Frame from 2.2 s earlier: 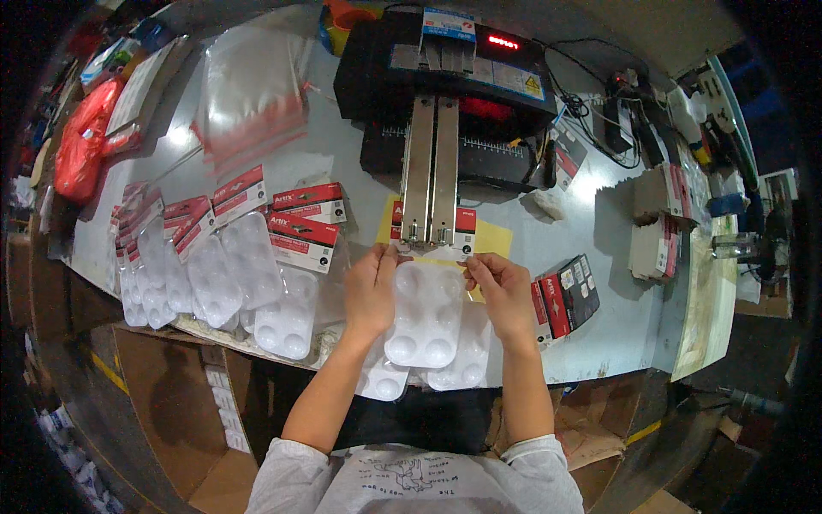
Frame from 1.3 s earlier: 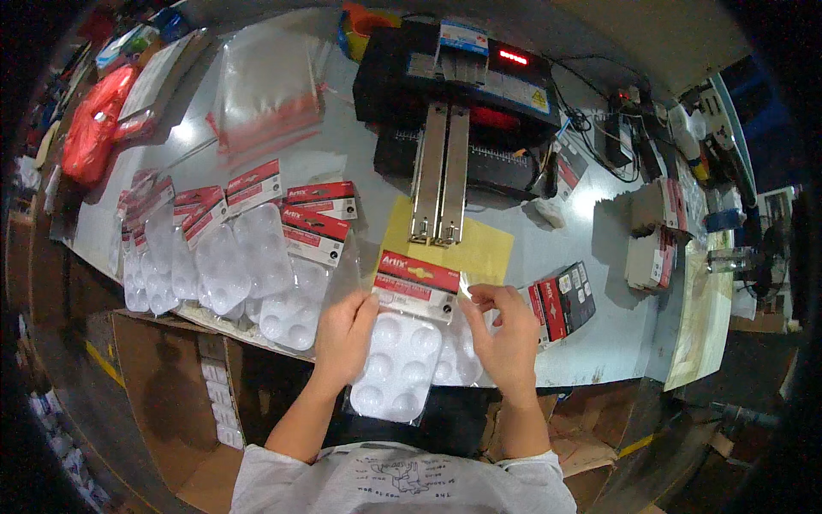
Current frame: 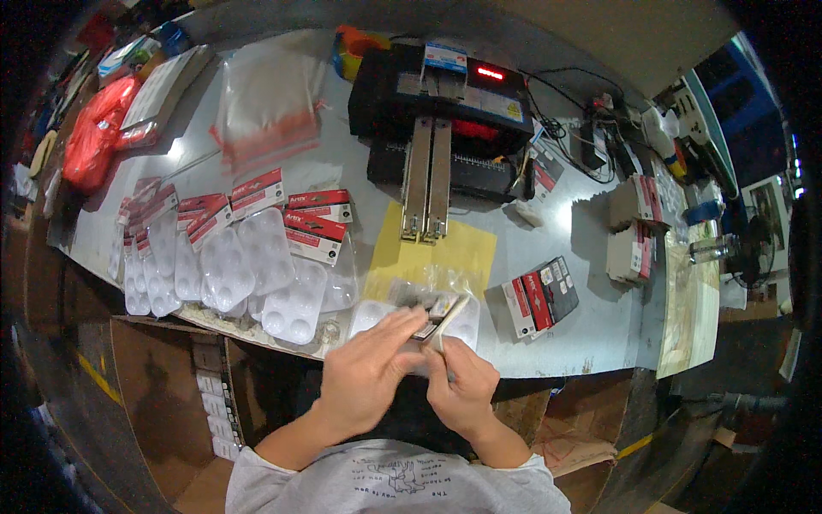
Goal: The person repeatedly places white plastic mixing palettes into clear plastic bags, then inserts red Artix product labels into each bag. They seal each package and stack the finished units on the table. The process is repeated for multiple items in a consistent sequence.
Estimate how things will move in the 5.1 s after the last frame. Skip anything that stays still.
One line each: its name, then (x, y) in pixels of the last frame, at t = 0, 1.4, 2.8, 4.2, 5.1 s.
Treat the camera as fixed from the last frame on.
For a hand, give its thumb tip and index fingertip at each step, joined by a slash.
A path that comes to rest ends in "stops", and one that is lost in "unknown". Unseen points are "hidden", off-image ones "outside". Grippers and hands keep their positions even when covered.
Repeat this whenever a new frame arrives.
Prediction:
white palette in clear bag: (414, 357) (428, 358) (376, 340) (420, 353) (420, 366)
red Artix label card: (443, 320) (438, 301) hidden hidden hidden
red Artix label card: hidden hidden (530, 294) (449, 308) (434, 313)
left hand: (420, 354)/(414, 319) (429, 345)/(425, 336) (359, 301)/(365, 301) (418, 328)/(417, 328) (404, 323)/(407, 326)
right hand: (426, 355)/(429, 346) (442, 336)/(446, 325) (511, 305)/(558, 275) (452, 299)/(462, 297) (434, 293)/(443, 296)

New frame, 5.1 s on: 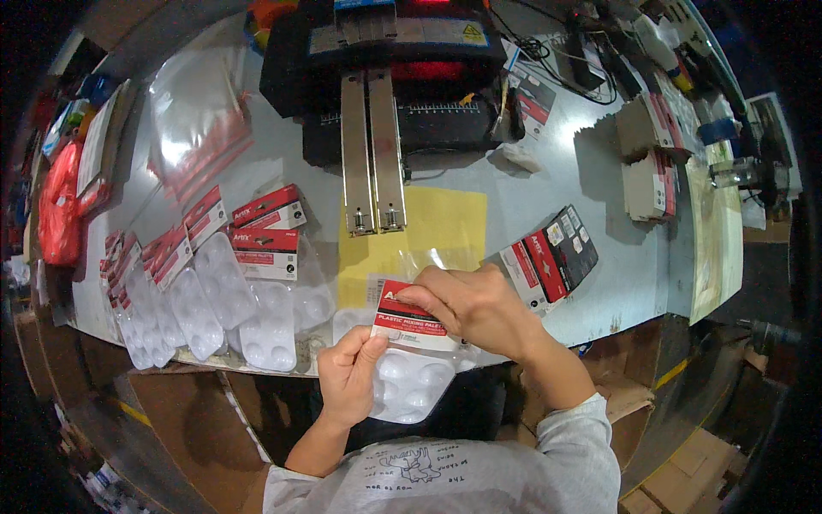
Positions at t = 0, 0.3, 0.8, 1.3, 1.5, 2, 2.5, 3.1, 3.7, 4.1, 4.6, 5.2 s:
white palette in clear bag: (411, 383) (409, 378) (383, 357) (385, 301) (386, 300) (193, 311) stops
white palette in clear bag: (432, 334) (432, 334) (432, 334) (432, 334) (432, 334) (432, 334) (425, 349) (391, 388) (410, 396) (379, 370) (372, 373) (378, 303)
red Artix label card: (417, 317) (415, 316) (377, 280) (371, 215) (372, 214) (174, 254) stops
red Artix label card: hidden hidden hidden hidden hidden (542, 254) (573, 273) (397, 332) (424, 350) (371, 289) (364, 289) (364, 215)
left hand: (383, 336)/(390, 335) (369, 332)/(376, 333) (338, 313)/(345, 314) (335, 240)/(345, 251) (336, 244)/(346, 255) (238, 285)/(212, 274) (413, 306)/(414, 309) (395, 350)/(394, 346) (396, 362)/(400, 358) (338, 319)/(345, 310) (335, 314)/(349, 315) (334, 237)/(341, 247)
right hand: (409, 298)/(423, 297) (419, 284)/(428, 281) (433, 305)/(430, 307) (428, 234)/(422, 245) (428, 235)/(422, 243) (512, 271)/(572, 235) (562, 262)/(588, 235) (412, 317)/(424, 300) (429, 314)/(424, 321) (431, 317)/(424, 326) (434, 316)/(429, 322) (425, 238)/(412, 249)

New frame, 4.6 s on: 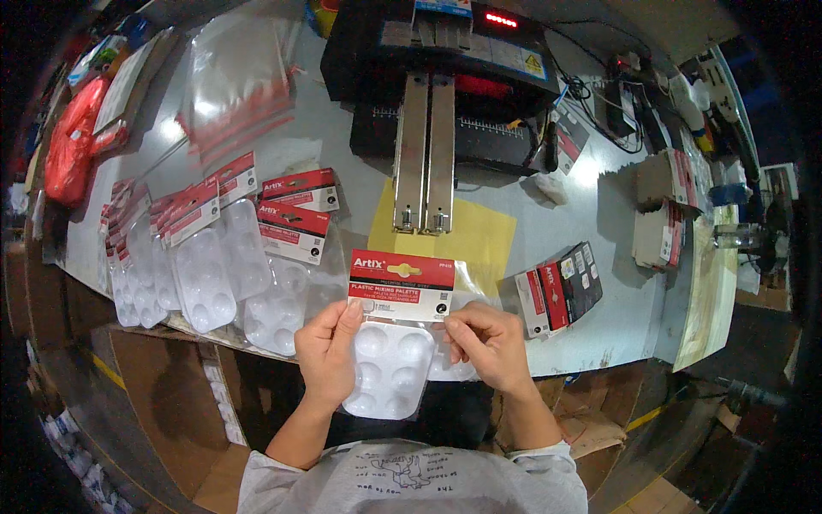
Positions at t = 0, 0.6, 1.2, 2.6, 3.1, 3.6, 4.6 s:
white palette in clear bag: (388, 370) (401, 302) (197, 285) stops
white palette in clear bag: (450, 353) (450, 353) (450, 353) (422, 381) (406, 365) (400, 364) (396, 340)
red Artix label card: (401, 285) (406, 214) (184, 214) stops
red Artix label card: hidden hidden (552, 284) (461, 340) (417, 285) (414, 282) (402, 261)
left hand: (356, 305)/(367, 309) (363, 229)/(367, 241) (265, 271)/(239, 249) (417, 352)/(419, 346) (372, 310)/(375, 304) (368, 310)/(371, 296) (358, 269)/(367, 288)
right hand: (451, 323)/(443, 329) (452, 248)/(437, 256) (530, 290)/(582, 265) (457, 326)/(459, 324) (467, 303)/(464, 298) (459, 316)/(453, 321) (455, 282)/(444, 295)

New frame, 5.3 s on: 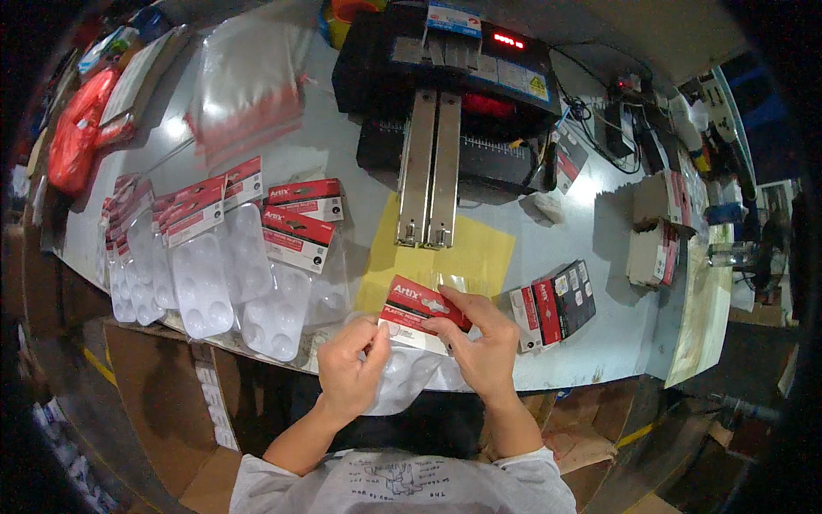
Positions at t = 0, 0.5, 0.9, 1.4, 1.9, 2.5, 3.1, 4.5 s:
white palette in clear bag: (402, 375) (404, 380) (404, 379) (396, 372) (397, 376) (397, 372) (400, 372) (334, 339)
red Artix label card: (425, 316) (428, 323) (425, 312) (406, 296) (409, 298) (415, 296) (409, 299) (333, 252)
left hand: (386, 329)/(382, 339) (387, 332)/(385, 337) (376, 325)/(378, 336) (356, 313)/(368, 326) (358, 313)/(371, 323) (364, 315)/(368, 320) (362, 315)/(373, 322) (283, 265)/(290, 266)
right hand: (429, 324)/(449, 292) (447, 316)/(447, 302) (470, 290)/(453, 292) (447, 325)/(443, 330) (450, 328)/(443, 335) (454, 332)/(450, 333) (457, 330)/(448, 331) (530, 285)/(569, 270)

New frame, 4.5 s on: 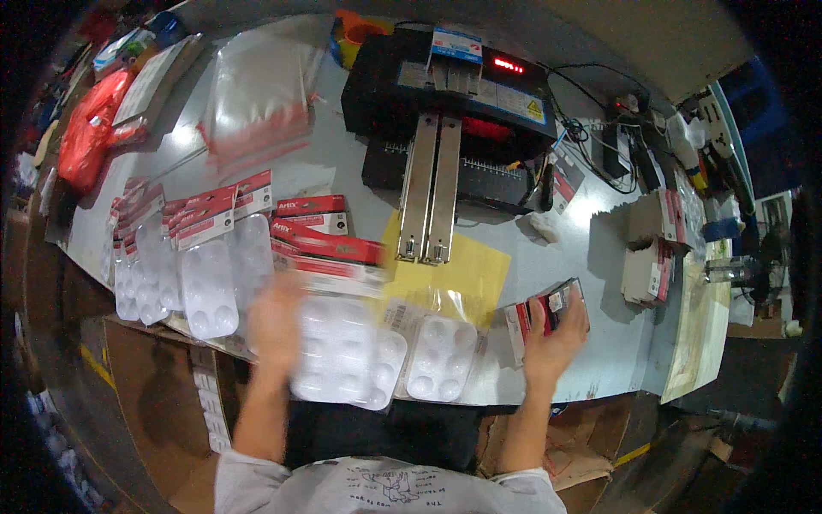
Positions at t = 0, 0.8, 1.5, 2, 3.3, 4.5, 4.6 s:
white palette in clear bag: (334, 347) (265, 261) stops
white palette in clear bag: (441, 359) (434, 358) (413, 378) (413, 384) (421, 404) (416, 406) (414, 412)
red Artix label card: (337, 263) (275, 194) stops
red Artix label card: (533, 321) (531, 318) (542, 316) (555, 321) (527, 336) (446, 368) (446, 366)
left hand: (288, 274)/(294, 276) (415, 328)/(408, 327) (395, 347)/(405, 342) (405, 356)/(418, 353) (421, 378)/(430, 376) (411, 380)/(409, 382) (404, 375)/(405, 376)
right hand: (525, 301)/(563, 287) (516, 327)/(559, 305) (523, 324)/(560, 305) (541, 320)/(571, 300) (539, 339)/(546, 324) (455, 344)/(458, 349) (456, 340)/(456, 341)

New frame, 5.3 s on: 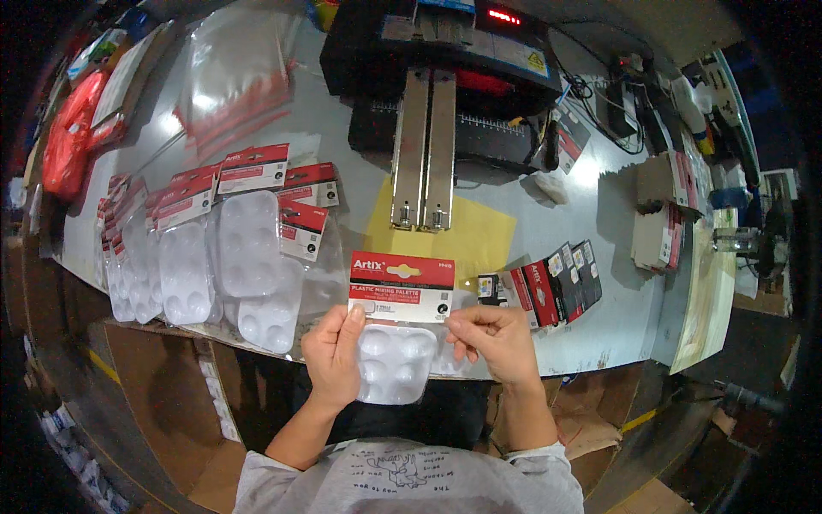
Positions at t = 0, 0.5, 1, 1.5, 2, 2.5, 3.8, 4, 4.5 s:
white palette in clear bag: (393, 364) (394, 296) (400, 296) (373, 319) (249, 244) stops
white palette in clear bag: (371, 328) (371, 328) (371, 328) (371, 328) (378, 352) (383, 348) (414, 388) (407, 377) (413, 381)
red Artix label card: (401, 287) (399, 212) (408, 210) (378, 236) (250, 170) stops
red Artix label card: (489, 290) hidden hidden hidden (491, 300) (531, 298) (491, 320) (519, 316) (454, 348)
left hand: (355, 310)/(367, 317) (362, 229)/(364, 241) (366, 231)/(368, 244) (321, 253)/(323, 253) (382, 326)/(359, 289) (368, 309)/(352, 297) (408, 343)/(421, 336) (408, 342)/(415, 335) (418, 353)/(421, 342)
right hand: (452, 323)/(447, 324) (452, 241)/(443, 249) (455, 246)/(448, 252) (488, 270)/(491, 265) (476, 319)/(510, 297) (522, 311)/(535, 291) (516, 319)/(528, 277) (539, 309)/(549, 268) (464, 346)/(475, 296)

